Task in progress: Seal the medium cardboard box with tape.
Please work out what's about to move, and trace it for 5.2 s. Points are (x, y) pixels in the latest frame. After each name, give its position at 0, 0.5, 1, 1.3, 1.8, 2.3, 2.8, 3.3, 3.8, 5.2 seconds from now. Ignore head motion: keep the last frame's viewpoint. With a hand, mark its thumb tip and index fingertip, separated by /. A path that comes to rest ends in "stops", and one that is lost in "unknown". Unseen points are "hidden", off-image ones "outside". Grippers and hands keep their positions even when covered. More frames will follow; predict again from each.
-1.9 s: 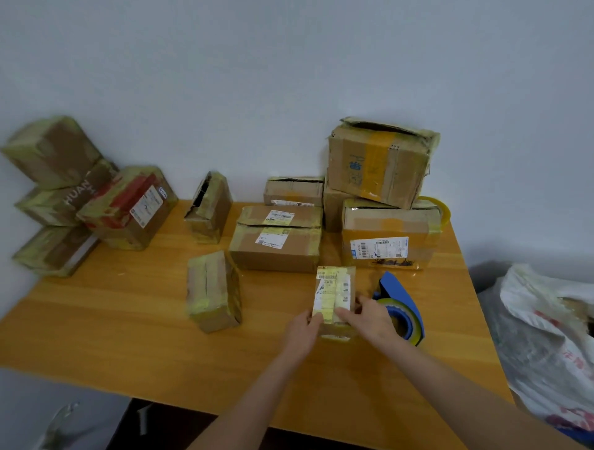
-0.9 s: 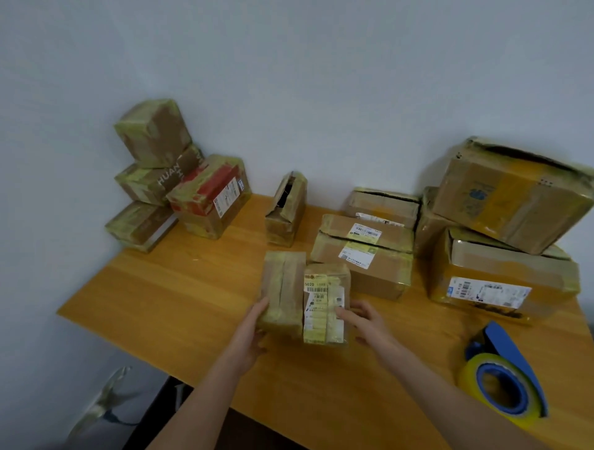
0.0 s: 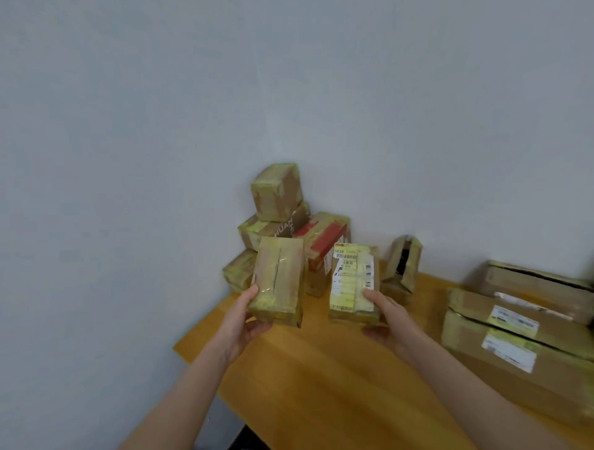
small cardboard box with yellow-white label: (355, 282) (294, 289) (292, 297) (288, 296) stops
small plain taped cardboard box: (278, 280) (260, 283) (266, 286) (261, 284) (257, 281) stops
narrow cardboard box with white side label: (402, 267) (402, 267) (402, 267) (402, 267) (402, 267) (400, 266) (386, 335) (525, 438) outside outside
left hand: (259, 288)/(266, 292) (238, 276)/(243, 282) (246, 275)/(248, 267) (254, 265)/(261, 258) (337, 268)/(343, 269) (387, 266)/(392, 277) (360, 282)/(341, 269) (485, 387)/(460, 354) (551, 445)/(524, 398) outside/(579, 446)
right hand: (361, 294)/(361, 296) (289, 289)/(301, 299) (290, 294)/(293, 307) (289, 286)/(297, 303) (367, 275)/(392, 278) (378, 280)/(411, 275) (400, 348)/(412, 315) outside/(579, 430) outside outside

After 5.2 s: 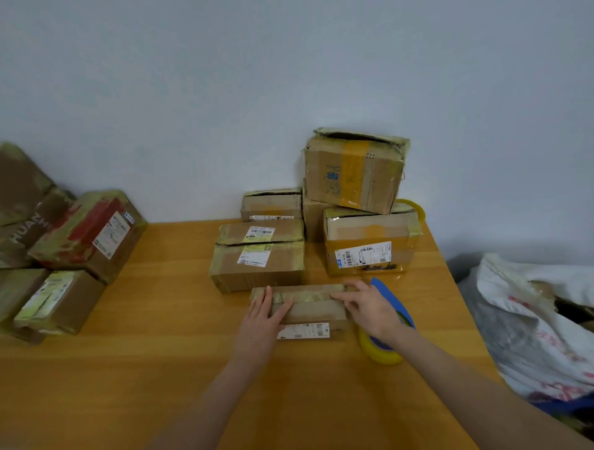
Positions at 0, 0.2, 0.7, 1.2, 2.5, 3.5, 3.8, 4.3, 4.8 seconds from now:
narrow cardboard box with white side label: (299, 311) (303, 311) (305, 310) (315, 321) (305, 325) (310, 326) (312, 326) (313, 318) (312, 321)
blue tape dispenser with yellowish roll: (385, 323) (386, 323) (390, 322) (320, 278) (317, 289) (309, 291) (307, 293) (350, 293) (345, 296)
left hand: (282, 331)/(288, 298) (284, 315)/(290, 287) (279, 318)/(291, 290) (290, 326)/(295, 298) (245, 290)/(249, 300) (273, 323)/(264, 288) (281, 327)/(273, 293) (280, 326)/(275, 289) (301, 325)/(291, 288)
right hand: (347, 299)/(331, 290) (387, 304)/(401, 289) (405, 331)/(409, 326) (323, 292)/(322, 264) (316, 301)/(301, 266) (298, 297)/(290, 256) (300, 301)/(287, 259) (344, 297)/(326, 263) (335, 303)/(321, 268)

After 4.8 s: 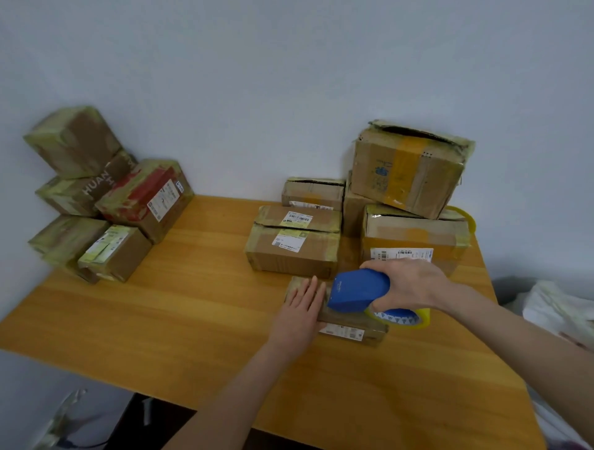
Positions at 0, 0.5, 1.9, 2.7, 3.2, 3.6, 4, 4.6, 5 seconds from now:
narrow cardboard box with white side label: (338, 313) (338, 310) (339, 311) (339, 307) (338, 307) (343, 310) (353, 299) (359, 312) (351, 310)
blue tape dispenser with yellowish roll: (373, 296) (412, 301) (430, 327) (464, 335) (430, 328) (446, 312) (440, 300) (438, 298) (415, 301)
left hand: (325, 315)/(321, 277) (321, 313)/(323, 277) (350, 323)/(354, 286) (372, 338)/(371, 298) (387, 328)/(379, 307) (396, 330)/(387, 301) (391, 349)/(383, 306) (382, 360)/(383, 318) (353, 313)/(321, 291)
right hand: (364, 300)/(354, 262) (409, 307)/(394, 267) (436, 343)/(423, 304) (467, 349)/(453, 311) (431, 340)/(417, 309) (436, 318)/(432, 292) (427, 303)/(437, 277) (426, 298)/(440, 278) (403, 300)/(417, 280)

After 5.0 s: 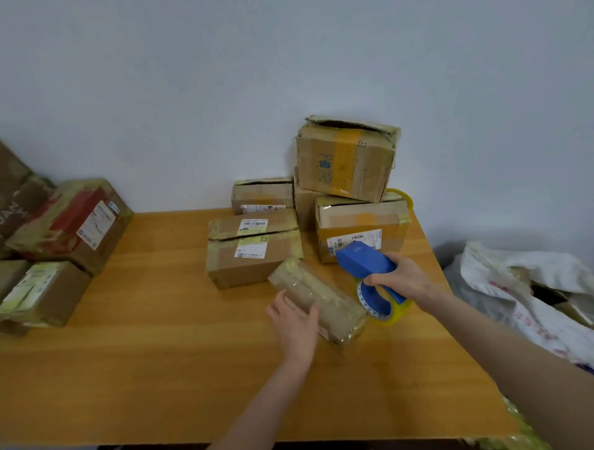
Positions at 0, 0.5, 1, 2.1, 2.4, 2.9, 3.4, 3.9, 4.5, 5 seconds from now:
narrow cardboard box with white side label: (317, 301) (308, 326) (354, 304) (351, 298) (351, 298) (351, 298) (351, 298) (351, 298) (346, 292) (348, 291)
blue tape dispenser with yellowish roll: (373, 279) (354, 311) (430, 273) (412, 282) (409, 294) (408, 318) (431, 330) (415, 333) (399, 332) (437, 332)
left hand: (320, 303)/(287, 289) (317, 320)/(289, 314) (363, 307)/(332, 278) (358, 273)/(371, 286) (344, 281)/(349, 286) (339, 306)/(338, 310) (303, 321)/(304, 326) (314, 321)/(314, 328) (346, 339)/(354, 306) (347, 348)/(361, 309)
right hand: (362, 281)/(371, 260) (345, 311)/(341, 291) (422, 275)/(421, 253) (420, 293)/(390, 255) (417, 311)/(383, 263) (414, 338)/(383, 287) (435, 344)/(409, 300) (421, 347)/(397, 301) (402, 348)/(384, 304) (442, 349)/(419, 304)

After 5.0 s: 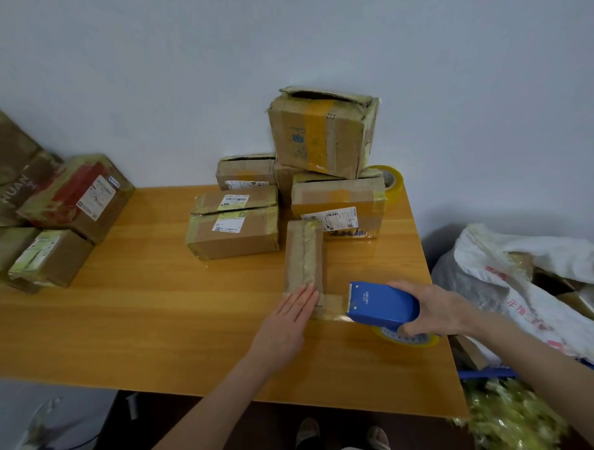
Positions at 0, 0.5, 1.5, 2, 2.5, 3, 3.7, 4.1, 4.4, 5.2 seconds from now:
narrow cardboard box with white side label: (304, 267) (305, 266) (301, 267) (305, 266) (304, 264) (303, 262) (284, 269) (275, 275) (293, 285) (293, 266)
blue tape dispenser with yellowish roll: (390, 312) (362, 308) (358, 295) (364, 288) (364, 288) (364, 288) (364, 288) (364, 288) (364, 288) (360, 295)
left hand: (301, 321)/(315, 285) (302, 327)/(320, 288) (274, 295)/(267, 272) (294, 298)/(288, 277) (295, 302)/(287, 285) (295, 306)/(286, 263) (267, 298)/(253, 247) (246, 276)/(238, 238) (292, 294)/(282, 278) (303, 307)/(294, 264)
right hand: (393, 329)/(379, 284) (362, 320)/(348, 288) (353, 275)/(368, 265) (310, 291)/(319, 278) (307, 308)/(322, 278) (308, 306)/(311, 260) (315, 290)/(313, 271) (293, 315)/(304, 257) (294, 328)/(310, 290) (367, 303)/(382, 306)

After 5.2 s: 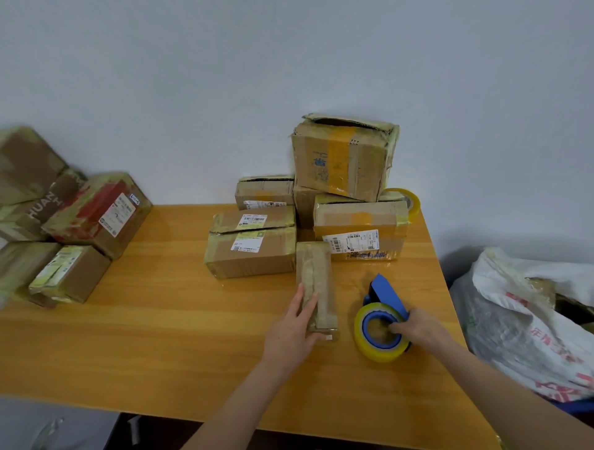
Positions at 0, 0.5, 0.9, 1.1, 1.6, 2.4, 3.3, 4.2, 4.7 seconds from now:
blue tape dispenser with yellowish roll: (382, 320) (392, 322) (388, 283) (380, 291) (363, 303) (399, 320) (372, 330) (398, 331) (375, 330)
left hand: (325, 331)/(316, 287) (330, 330)/(317, 282) (315, 269)/(311, 273) (321, 276)/(326, 291) (317, 289)/(319, 297) (289, 308)/(286, 319) (293, 319)/(296, 306) (310, 341)/(323, 303) (312, 340)/(322, 301)
right hand: (388, 329)/(404, 333) (379, 320)/(391, 315) (398, 303)/(389, 269) (393, 319)/(381, 278) (366, 329)/(357, 279) (404, 339)/(388, 295) (373, 350)/(368, 311) (400, 345)/(387, 304) (375, 342)/(368, 313)

